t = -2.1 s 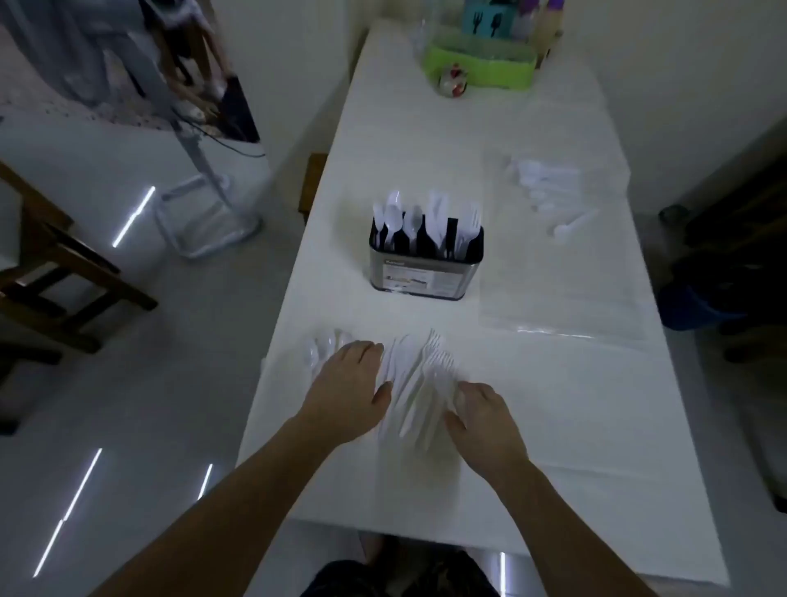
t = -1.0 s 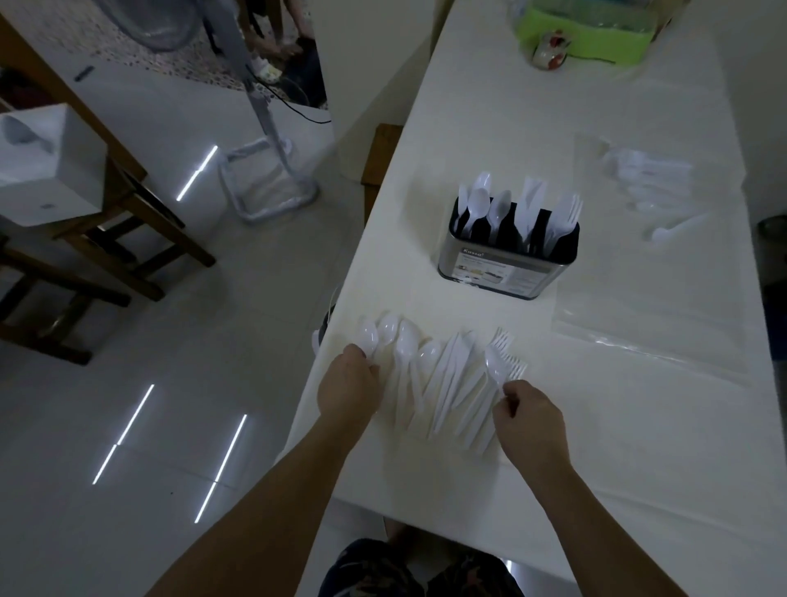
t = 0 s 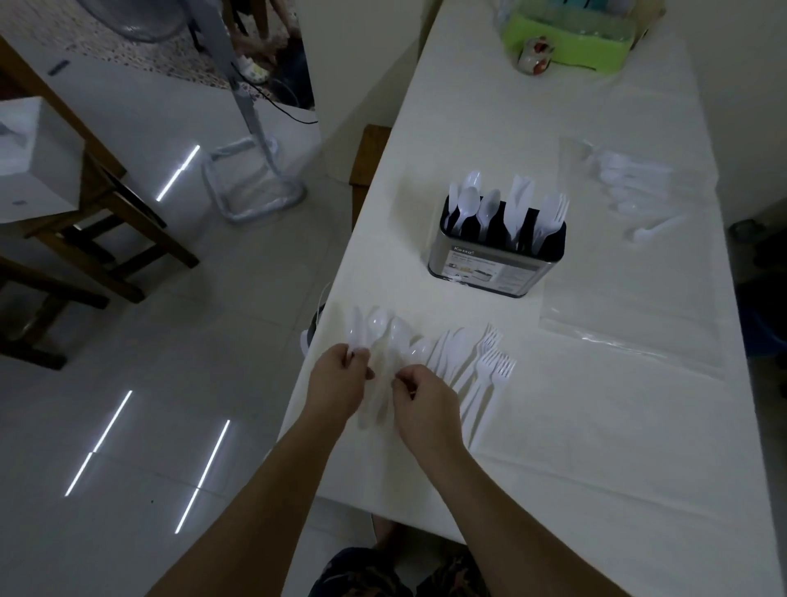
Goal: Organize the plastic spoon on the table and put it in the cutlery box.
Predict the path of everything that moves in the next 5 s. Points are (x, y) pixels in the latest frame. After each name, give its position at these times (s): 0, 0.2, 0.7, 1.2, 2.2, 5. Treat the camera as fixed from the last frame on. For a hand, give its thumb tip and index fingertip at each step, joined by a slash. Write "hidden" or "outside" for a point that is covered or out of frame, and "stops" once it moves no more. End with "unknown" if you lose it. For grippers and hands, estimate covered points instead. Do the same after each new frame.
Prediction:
bunch of white plastic spoons: (371, 335) (354, 334) (355, 329) (365, 329) (366, 329) hidden
left hand: (360, 348)/(367, 368) (348, 343)/(344, 357) (354, 358)/(350, 365) (379, 353)/(375, 364) (365, 344)/(363, 356) unknown
right hand: (398, 376)/(394, 376) (405, 374)/(414, 377) (413, 377)/(419, 390) (409, 375)/(411, 395) (415, 385)/(418, 394) unknown

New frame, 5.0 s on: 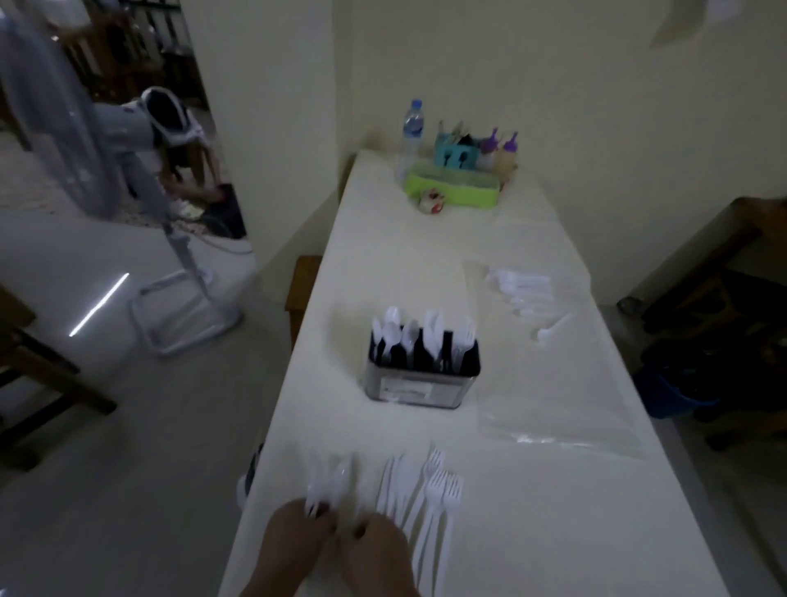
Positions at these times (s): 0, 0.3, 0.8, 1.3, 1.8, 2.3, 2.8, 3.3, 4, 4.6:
bunch of white plastic spoons: hidden (325, 481) (321, 483) (321, 480) (348, 474) (354, 469) (367, 462) (386, 424) (401, 373) (356, 374)

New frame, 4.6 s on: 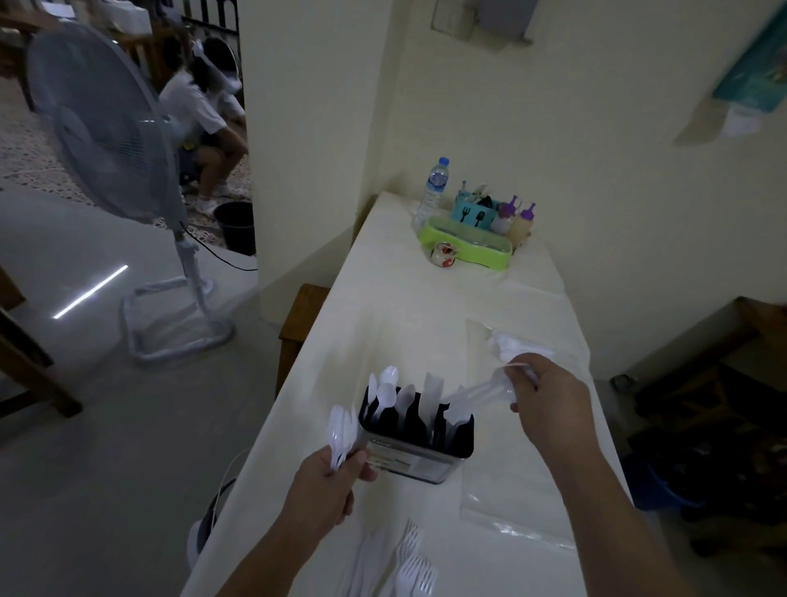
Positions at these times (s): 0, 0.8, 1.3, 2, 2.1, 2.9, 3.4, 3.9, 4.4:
bunch of white plastic spoons: (341, 439) (335, 440) (321, 442) (323, 437) (323, 436) (361, 425) (384, 422) (393, 434) (408, 383)
left hand: (358, 453)/(367, 455) (351, 452)/(357, 459) (337, 451)/(344, 460) (338, 446)/(345, 458) (340, 445)/(344, 461) (364, 437)/(371, 457) (384, 440)/(384, 460) (386, 448)/(384, 473) (321, 422)/(342, 434)
right hand: (513, 368)/(504, 371) (450, 369)/(441, 372) (428, 351)/(420, 356) (386, 395)/(386, 397) (380, 402)/(378, 395) (366, 405)/(374, 378) (391, 408)/(383, 396) (409, 417)/(398, 426) (448, 350)/(440, 345)

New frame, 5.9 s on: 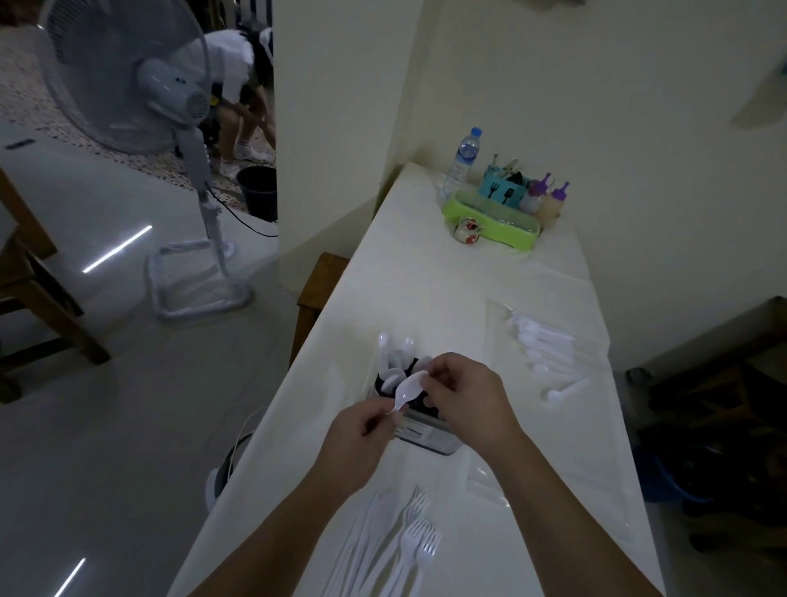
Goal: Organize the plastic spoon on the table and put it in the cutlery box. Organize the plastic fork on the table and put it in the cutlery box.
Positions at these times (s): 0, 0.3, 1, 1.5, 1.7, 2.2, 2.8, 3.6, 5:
bunch of white plastic spoons: (407, 390) (420, 369) (393, 369) stops
bunch of white plastic forks: (411, 544) (411, 544) (411, 544) (411, 544) (411, 544) (415, 548) (416, 545) (395, 519) (449, 520)
left hand: (397, 411)/(407, 425) (370, 401)/(391, 371) (344, 421)/(354, 399) (385, 494)/(385, 504) (402, 542)/(393, 537) (404, 556)/(393, 568) (392, 538)/(389, 529) (390, 545)/(386, 548) (448, 554)/(440, 550)
right hand: (425, 379)/(421, 378) (464, 343)/(459, 344) (402, 377)/(395, 383) (456, 462)/(453, 464) (442, 539)/(446, 537) (420, 569)/(433, 567) (424, 581)/(434, 577) (404, 557)/(421, 556) (444, 507)/(448, 504)

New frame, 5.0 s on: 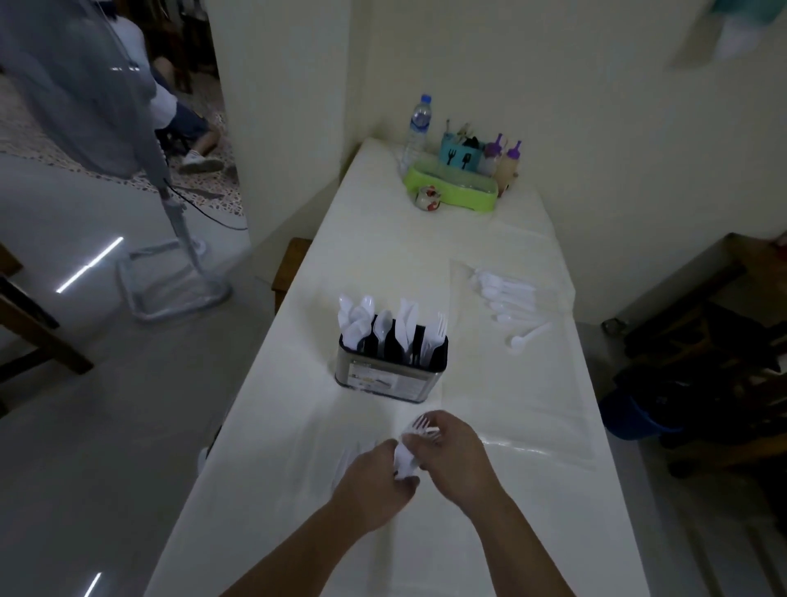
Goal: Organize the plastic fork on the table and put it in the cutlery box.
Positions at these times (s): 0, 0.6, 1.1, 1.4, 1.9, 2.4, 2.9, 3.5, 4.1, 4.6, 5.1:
bunch of white plastic forks: (411, 448) (423, 416) (426, 399) (464, 345) (460, 340) (433, 351) (435, 345) stops
bunch of white plastic knives: (348, 465) (348, 465) (348, 465) (348, 465) (348, 465) (348, 465) (348, 474) (357, 475) (378, 472) (386, 456) (399, 447)
left hand: (415, 479)/(407, 477) (430, 432)/(416, 428) (432, 415)/(414, 406) (406, 409)/(384, 375) (402, 406)/(398, 368) (357, 398)/(383, 369) (348, 494)/(319, 490) (342, 504)/(335, 496) (374, 484)/(381, 488) (378, 471)/(388, 476) (384, 467)/(395, 478)
right hand: (407, 439)/(411, 437) (424, 415)/(418, 410) (438, 390)/(423, 389) (493, 333)/(481, 323) (485, 322)/(474, 316) (444, 348)/(441, 341) (450, 359)/(474, 343) (381, 506)/(385, 496) (379, 468)/(373, 476) (393, 454)/(385, 449) (408, 421)/(407, 407)

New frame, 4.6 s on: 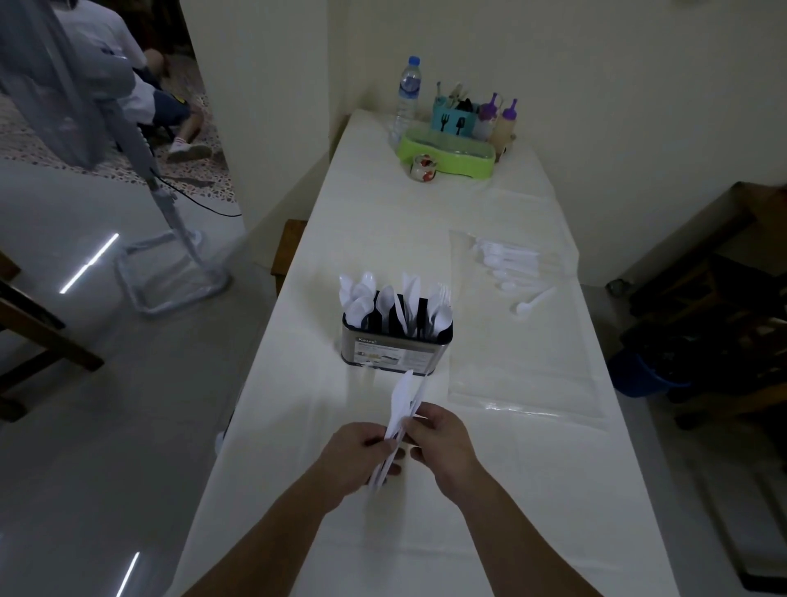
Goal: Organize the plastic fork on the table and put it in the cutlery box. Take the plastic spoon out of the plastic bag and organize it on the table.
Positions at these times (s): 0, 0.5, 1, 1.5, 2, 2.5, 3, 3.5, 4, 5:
bunch of white plastic knives: (397, 426) (409, 419) (430, 382) (430, 361) (445, 293) (426, 319) (413, 314) stops
left hand: (391, 442)/(401, 445) (396, 437)/(408, 446) (409, 406)/(424, 410) (406, 380)/(419, 367) (391, 347)/(393, 313) (381, 376)/(388, 345) (383, 390)/(388, 348) (383, 383)/(387, 345) (459, 378)/(465, 350) (494, 424)/(484, 389)
right hand: (405, 424)/(397, 420) (417, 392)/(415, 377) (433, 370)/(447, 340) (444, 350)/(440, 349) (481, 281)/(472, 276) (449, 300)/(437, 303) (425, 312)/(419, 302) (430, 327)/(440, 299) (544, 362)/(560, 329) (572, 422)/(567, 394)

